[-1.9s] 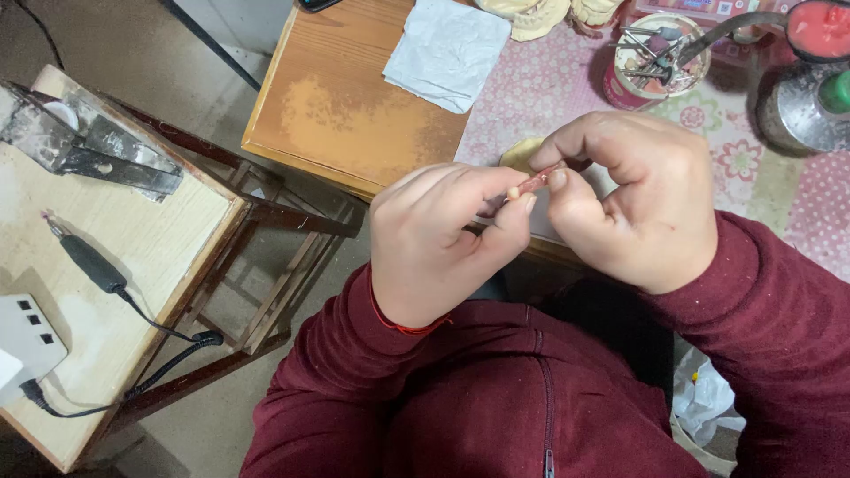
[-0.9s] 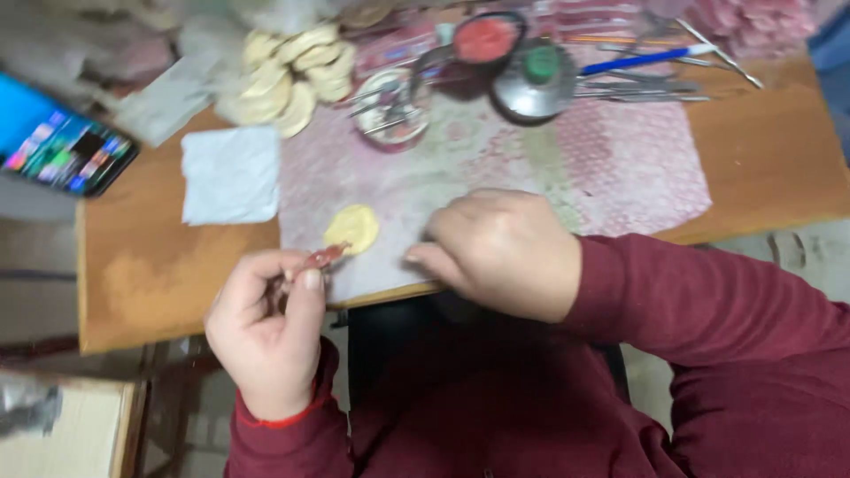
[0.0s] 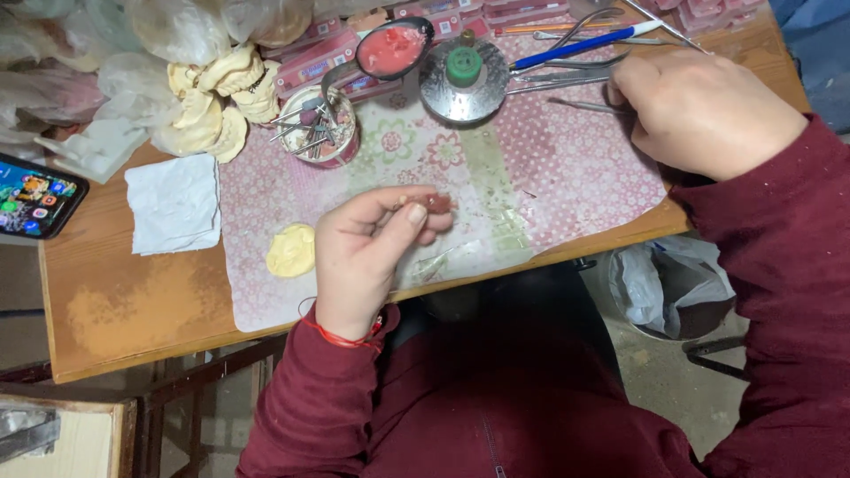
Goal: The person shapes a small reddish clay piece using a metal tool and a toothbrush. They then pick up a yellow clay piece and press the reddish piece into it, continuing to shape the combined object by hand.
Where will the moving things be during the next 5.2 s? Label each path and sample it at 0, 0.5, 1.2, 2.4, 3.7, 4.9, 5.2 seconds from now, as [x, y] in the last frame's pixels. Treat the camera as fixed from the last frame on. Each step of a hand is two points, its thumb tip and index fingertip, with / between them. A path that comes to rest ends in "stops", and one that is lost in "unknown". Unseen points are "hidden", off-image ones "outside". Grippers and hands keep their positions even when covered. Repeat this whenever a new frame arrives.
metal carving tool with curved tip: [614, 109] [654, 125] [524, 241] [521, 242] [627, 110] hidden hidden
right hand: [651, 119]/[631, 96] [631, 125]/[624, 123] [471, 222]/[506, 223] [470, 224]/[499, 225] [659, 120]/[645, 128] [735, 348]/[724, 359] [618, 350]/[656, 352]

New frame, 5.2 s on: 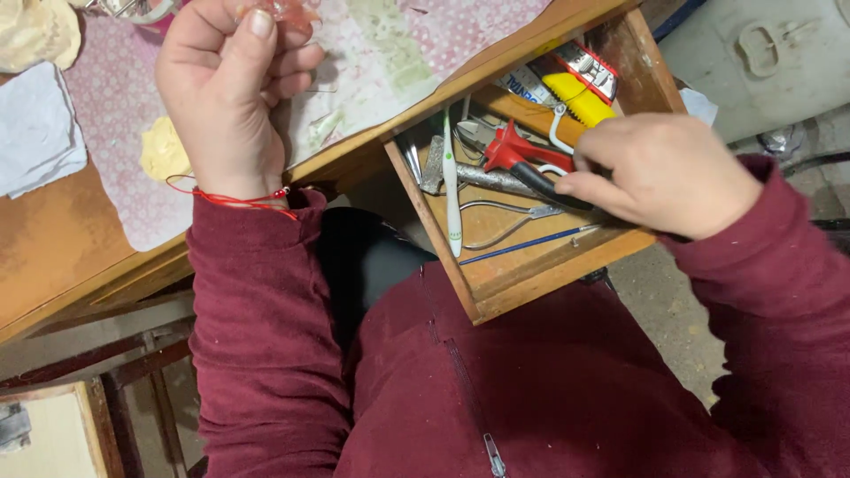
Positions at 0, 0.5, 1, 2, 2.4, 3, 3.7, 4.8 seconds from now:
small reddish clay piece (denture-like): [287, 16] [283, 8] [266, 23] [254, 29] [299, 61] [302, 68] [304, 66] [274, 44]
green and white toothbrush: [450, 183] [450, 183] [498, 169] [579, 81] [376, 7] outside outside outside
left hand: [268, 12]/[259, 21] [261, 10]/[253, 23] [259, 29]/[236, 27] [228, 32]/outside [281, 50]/[292, 26] [290, 49]/[300, 34] [285, 41]/[304, 33] [261, 40]/[252, 24]
right hand: [560, 181]/[603, 175] [509, 210]/[489, 214] [529, 197]/[544, 185] [580, 102]/[564, 81] [396, 34]/outside [407, 2]/outside [413, 1]/outside outside

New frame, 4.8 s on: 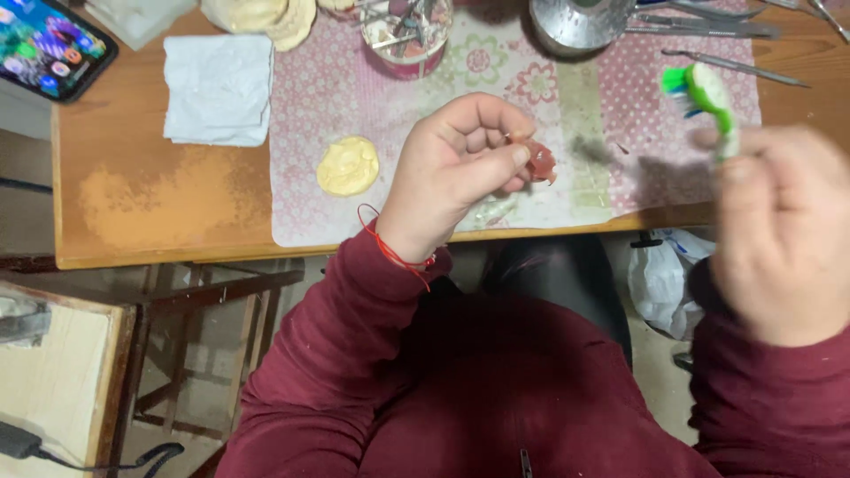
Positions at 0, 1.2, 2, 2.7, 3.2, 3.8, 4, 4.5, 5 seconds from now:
small reddish clay piece (denture-like): [537, 159] [567, 188] [572, 193] [538, 155] [544, 151] [542, 144] [540, 143] [542, 148] [571, 187]
green and white toothbrush: [726, 149] [675, 211] [662, 211] [639, 211] [650, 210] [639, 210] [643, 201] [681, 189] [668, 146]
left hand: [527, 150]/[528, 136] [557, 207]/[561, 177] [560, 210]/[569, 195] [529, 176]/[540, 151] [532, 172]/[540, 150] [534, 164]/[546, 142] [533, 167]/[545, 141] [529, 171]/[534, 152] [548, 194]/[546, 188]
right hand: [739, 152]/[699, 142] [589, 183]/[584, 186] [603, 183]/[590, 182] [644, 209]/[658, 198] [654, 206]/[669, 198] [642, 206]/[650, 202] [647, 198]/[655, 190] [687, 192]/[699, 178] [612, 162]/[644, 125]

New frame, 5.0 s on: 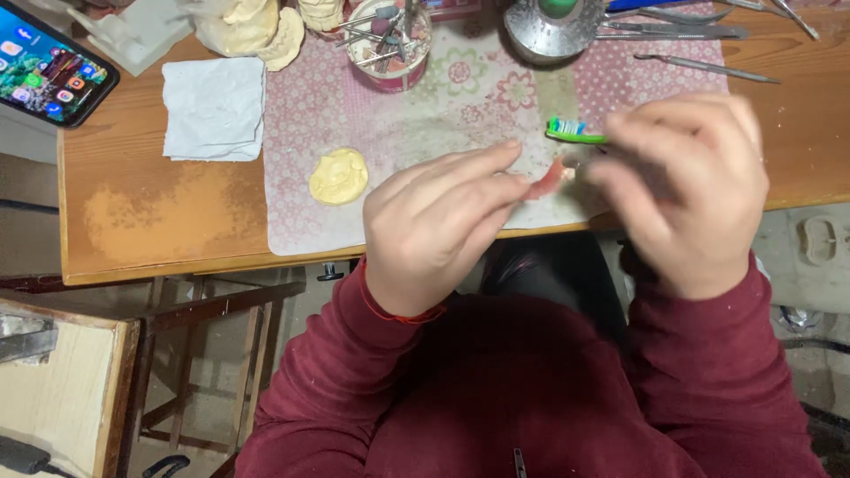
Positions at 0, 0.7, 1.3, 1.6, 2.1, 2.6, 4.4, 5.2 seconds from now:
small reddish clay piece (denture-like): [545, 182] [547, 203] [530, 161] [534, 148] [539, 134] [539, 135] [539, 141] [533, 145]
long double-ended metal spatula tool: hidden hidden hidden hidden hidden [677, 24] hidden [607, 229]
left hand: [523, 190]/[521, 183] [537, 206]/[539, 205] [519, 185]/[516, 167] [526, 175]/[522, 158] [528, 151]/[532, 138] [529, 156]/[531, 140] [530, 160]/[528, 148] [523, 155]/[533, 148]
right hand: [588, 158]/[614, 121] [553, 201]/[553, 194] [626, 148]/[634, 126] [640, 119]/[640, 119] [727, 25]/[719, 21] [747, 24]/[730, 28] unknown

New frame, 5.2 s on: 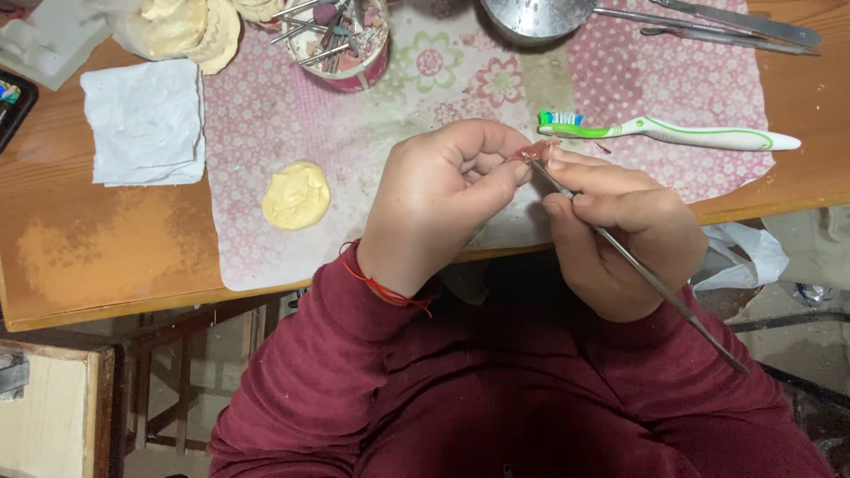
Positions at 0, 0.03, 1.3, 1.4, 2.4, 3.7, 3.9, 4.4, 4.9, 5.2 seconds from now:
right hand: [552, 198]/[589, 206] [552, 196]/[587, 206] [550, 193]/[582, 201] [550, 195]/[582, 202] [547, 192]/[558, 202] [547, 195]/[578, 203] [544, 193]/[552, 206] [541, 194]/[559, 206] [546, 190]/[582, 205] [548, 187]/[586, 204]

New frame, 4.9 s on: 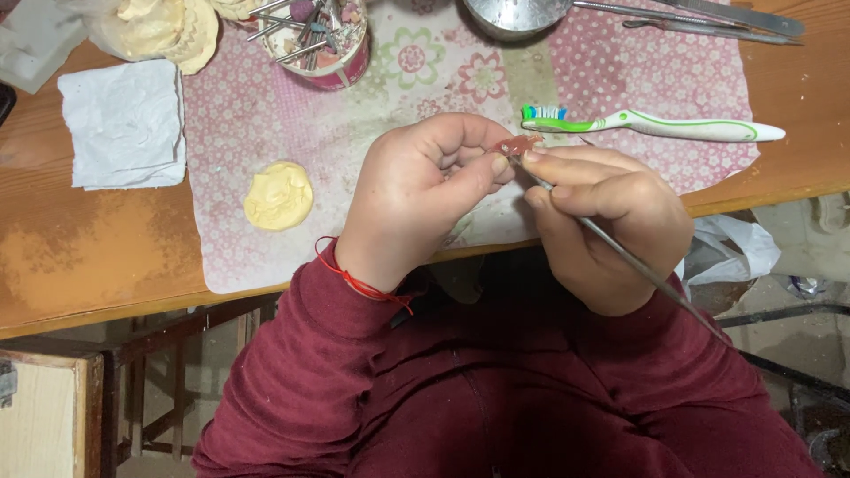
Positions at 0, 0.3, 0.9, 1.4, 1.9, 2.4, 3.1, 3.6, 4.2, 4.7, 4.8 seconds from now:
small reddish clay piece (denture-like): [517, 145] [515, 146] [515, 147] [516, 144] [515, 144] [514, 148] [513, 149] [673, 391] [562, 203] [531, 211] [527, 209]
long double-ended metal spatula tool: [616, 247] [617, 244] [618, 241] [618, 242] [619, 243] [619, 254] [631, 249] [752, 201] [755, 373] [647, 390] [639, 392]
left hand: [503, 165]/[517, 149] [504, 165]/[517, 151] [503, 163]/[515, 149] [503, 161]/[516, 149] [502, 163]/[515, 148] [503, 163]/[515, 151] [502, 164]/[515, 149] [623, 391]/[657, 370] [540, 234]/[562, 199] [510, 234]/[522, 210] [507, 231]/[518, 210]
right hand: [528, 188]/[563, 201] [530, 184]/[567, 201] [530, 182]/[572, 199] [531, 179]/[571, 195] [532, 183]/[569, 197] [529, 186]/[565, 197] [541, 185]/[571, 200] [718, 139]/[719, 129] [686, 328]/[693, 266] [582, 311]/[629, 321] [573, 314]/[624, 321]

